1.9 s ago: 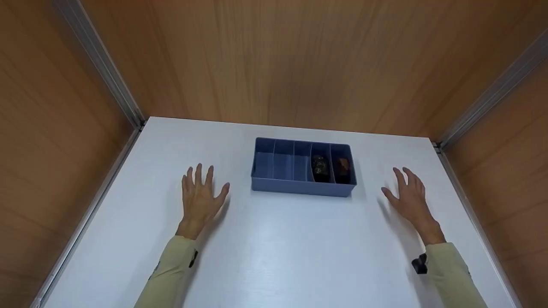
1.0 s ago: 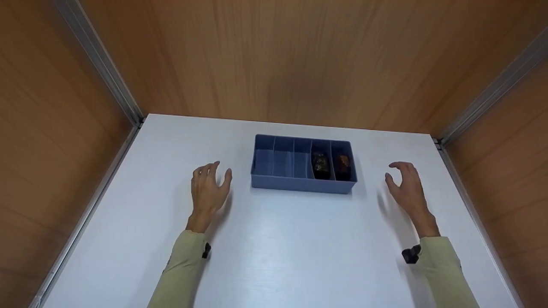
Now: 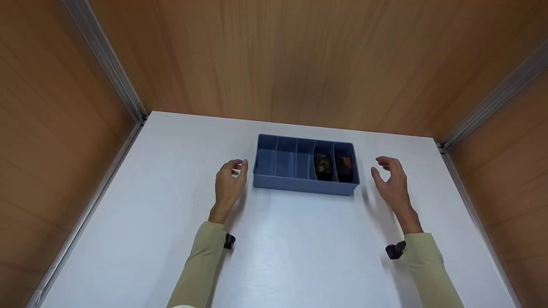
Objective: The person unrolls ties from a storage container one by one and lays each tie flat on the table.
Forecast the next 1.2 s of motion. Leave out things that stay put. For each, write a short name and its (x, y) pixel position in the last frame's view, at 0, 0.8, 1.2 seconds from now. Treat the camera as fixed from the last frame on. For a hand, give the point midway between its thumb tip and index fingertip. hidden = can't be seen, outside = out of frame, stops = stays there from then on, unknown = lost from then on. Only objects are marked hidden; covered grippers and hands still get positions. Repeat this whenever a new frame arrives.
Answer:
left hand: (241, 162) (251, 161) (253, 162)
right hand: (372, 164) (357, 158) (348, 158)

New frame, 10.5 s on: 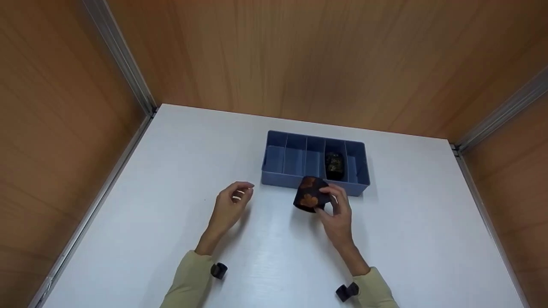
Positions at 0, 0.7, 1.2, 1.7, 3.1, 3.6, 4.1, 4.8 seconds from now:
dark tie with orange flowers: (311, 194) (288, 197) (277, 198) (271, 196) (252, 191) (245, 191) (239, 190) (231, 191)
left hand: (249, 189) (249, 195) (255, 198) (258, 199) (239, 196) (234, 193) (228, 192) (219, 192)
right hand: (313, 199) (290, 201) (278, 201) (271, 197) (247, 191) (238, 190) (232, 188) (230, 186)

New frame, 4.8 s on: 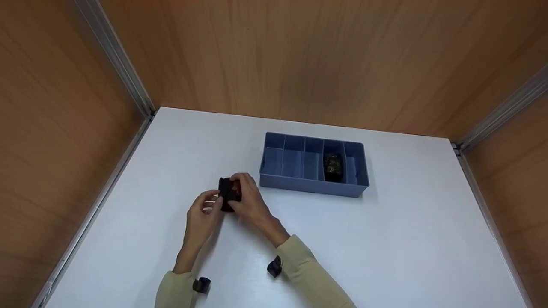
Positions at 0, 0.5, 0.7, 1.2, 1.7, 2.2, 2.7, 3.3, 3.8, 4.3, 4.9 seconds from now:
dark tie with orange flowers: (229, 194) (224, 196) (219, 196) (213, 197) (208, 198) (205, 199) (204, 200) (209, 200) (211, 201) (213, 200) (216, 200)
left hand: (217, 195) (210, 196) (205, 195) (198, 196) (193, 195) (183, 193) (180, 197) (190, 188) (196, 194) stops
right hand: (227, 190) (222, 193) (218, 193) (212, 193) (209, 196) (210, 198) (213, 199) (213, 199) (216, 199) (220, 198) (227, 197)

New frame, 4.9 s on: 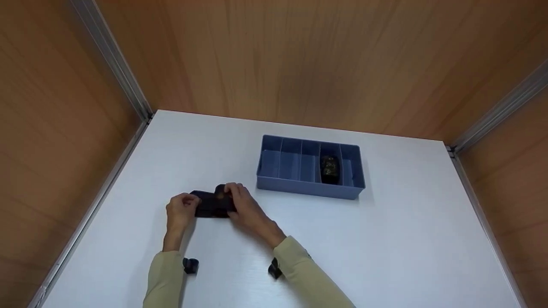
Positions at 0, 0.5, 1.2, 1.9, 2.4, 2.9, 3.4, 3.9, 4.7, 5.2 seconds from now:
dark tie with orange flowers: (212, 204) (215, 204) (217, 204) (220, 204) (223, 204) (225, 204) (228, 203) (230, 203) (233, 204) (236, 204)
right hand: (224, 200) (221, 198) (226, 199) (230, 201) (237, 202) (240, 202) (244, 201) (249, 201) (255, 200) (259, 200)

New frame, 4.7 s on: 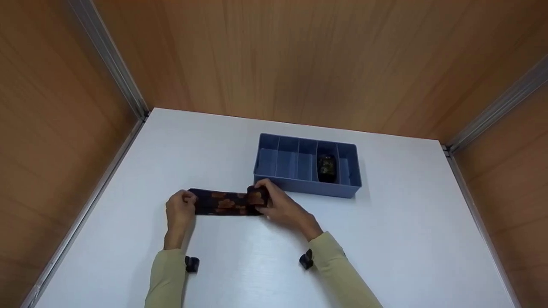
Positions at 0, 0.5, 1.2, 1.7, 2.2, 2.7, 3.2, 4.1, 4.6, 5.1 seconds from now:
dark tie with orange flowers: (230, 202) (233, 203) (237, 202) (239, 203) (242, 203) (244, 203) (247, 203) (251, 203) (254, 204) (257, 204)
right hand: (252, 199) (256, 198) (263, 201) (267, 202) (274, 202) (279, 203) (285, 202) (293, 204) (298, 205) (305, 205)

